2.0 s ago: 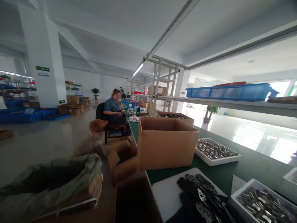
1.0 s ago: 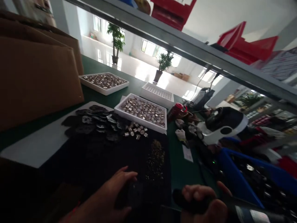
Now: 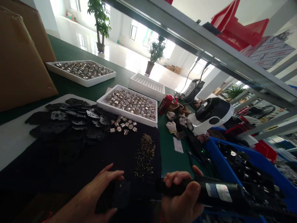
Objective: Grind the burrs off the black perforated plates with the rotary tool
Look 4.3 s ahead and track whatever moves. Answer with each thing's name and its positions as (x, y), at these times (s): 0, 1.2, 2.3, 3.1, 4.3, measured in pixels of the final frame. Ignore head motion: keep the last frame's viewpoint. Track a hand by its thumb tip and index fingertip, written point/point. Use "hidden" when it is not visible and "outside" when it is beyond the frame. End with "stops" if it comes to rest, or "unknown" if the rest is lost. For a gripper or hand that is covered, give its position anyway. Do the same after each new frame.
black handheld electric rotary tool: (204, 191) (182, 185) (176, 182) (167, 180) (200, 190)
left hand: (102, 201)/(120, 177) (108, 209)/(128, 182) (110, 206)/(125, 176) (110, 206)/(126, 176) (107, 203)/(123, 177)
right hand: (197, 179)/(193, 167) (186, 185)/(178, 161) (173, 180)/(168, 160) (154, 175)/(155, 160) (198, 180)/(192, 168)

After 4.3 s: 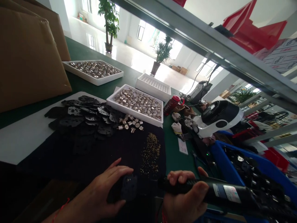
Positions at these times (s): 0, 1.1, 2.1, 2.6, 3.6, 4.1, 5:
black handheld electric rotary tool: (207, 190) (193, 186) (165, 180) (160, 175) (209, 189) (202, 184) (173, 161)
left hand: (115, 196)/(131, 172) (118, 199)/(133, 173) (118, 201)/(133, 175) (121, 202)/(133, 177) (117, 195)/(132, 174) (117, 195)/(132, 173) (120, 200)/(132, 170)
right hand: (206, 180)/(199, 168) (197, 183)/(185, 164) (151, 174)/(153, 163) (145, 169)/(155, 151) (207, 179)/(199, 168) (199, 175)/(195, 167) (168, 152)/(167, 147)

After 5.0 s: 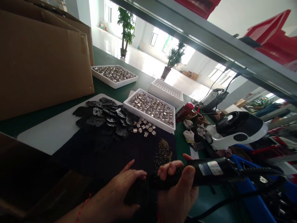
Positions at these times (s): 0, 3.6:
black handheld electric rotary tool: (194, 173) (215, 195)
left hand: (132, 203)/(146, 175) (132, 151)/(139, 150)
right hand: (190, 163)/(185, 157) (221, 193)/(203, 181)

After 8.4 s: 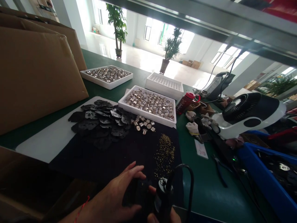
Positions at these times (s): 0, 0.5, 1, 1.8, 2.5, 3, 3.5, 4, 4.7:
black handheld electric rotary tool: hidden hidden outside (220, 190) (209, 192) (206, 196) (189, 188) (233, 202) (219, 188)
left hand: (131, 205)/(141, 170) (131, 206)/(141, 170) (129, 199)/(141, 172) (130, 201)/(143, 171) (132, 202)/(143, 171) (132, 202)/(143, 172) (135, 203)/(144, 172) (133, 202)/(143, 173) (131, 201)/(142, 173)

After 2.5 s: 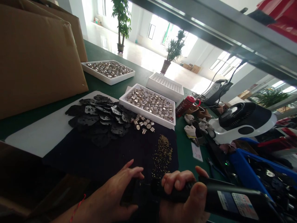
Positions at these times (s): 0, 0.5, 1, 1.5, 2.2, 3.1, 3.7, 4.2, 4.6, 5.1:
black handheld electric rotary tool: (210, 196) (207, 199) (192, 191) (230, 205) (217, 191) (206, 207) (194, 208) (215, 209) (221, 197) (217, 195)
left hand: (127, 201)/(141, 171) (128, 201)/(142, 171) (131, 202)/(142, 172) (128, 201)/(141, 172) (126, 200)/(140, 172) (130, 203)/(142, 172) (133, 204)/(142, 172) (133, 202)/(142, 173) (129, 200)/(142, 173) (128, 200)/(142, 173)
right hand: (202, 181)/(198, 169) (194, 182)/(192, 173) (167, 173)/(170, 173) (220, 186)/(217, 178) (206, 173)/(205, 168) (199, 198)/(195, 181) (170, 189)/(175, 181) (203, 194)/(203, 178) (209, 178)/(209, 173) (205, 177)/(205, 172)

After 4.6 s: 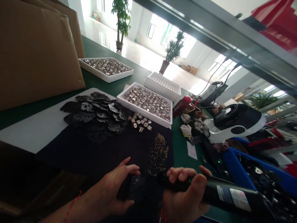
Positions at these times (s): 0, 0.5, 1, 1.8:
black handheld electric rotary tool: (212, 190) (208, 189) (203, 201) (196, 197)
left hand: (125, 196)/(138, 170) (123, 196)/(138, 170) (128, 200)/(139, 168) (126, 202)/(136, 177)
right hand: (201, 173)/(202, 168) (198, 172)/(198, 168) (197, 190)/(195, 175) (188, 192)/(188, 173)

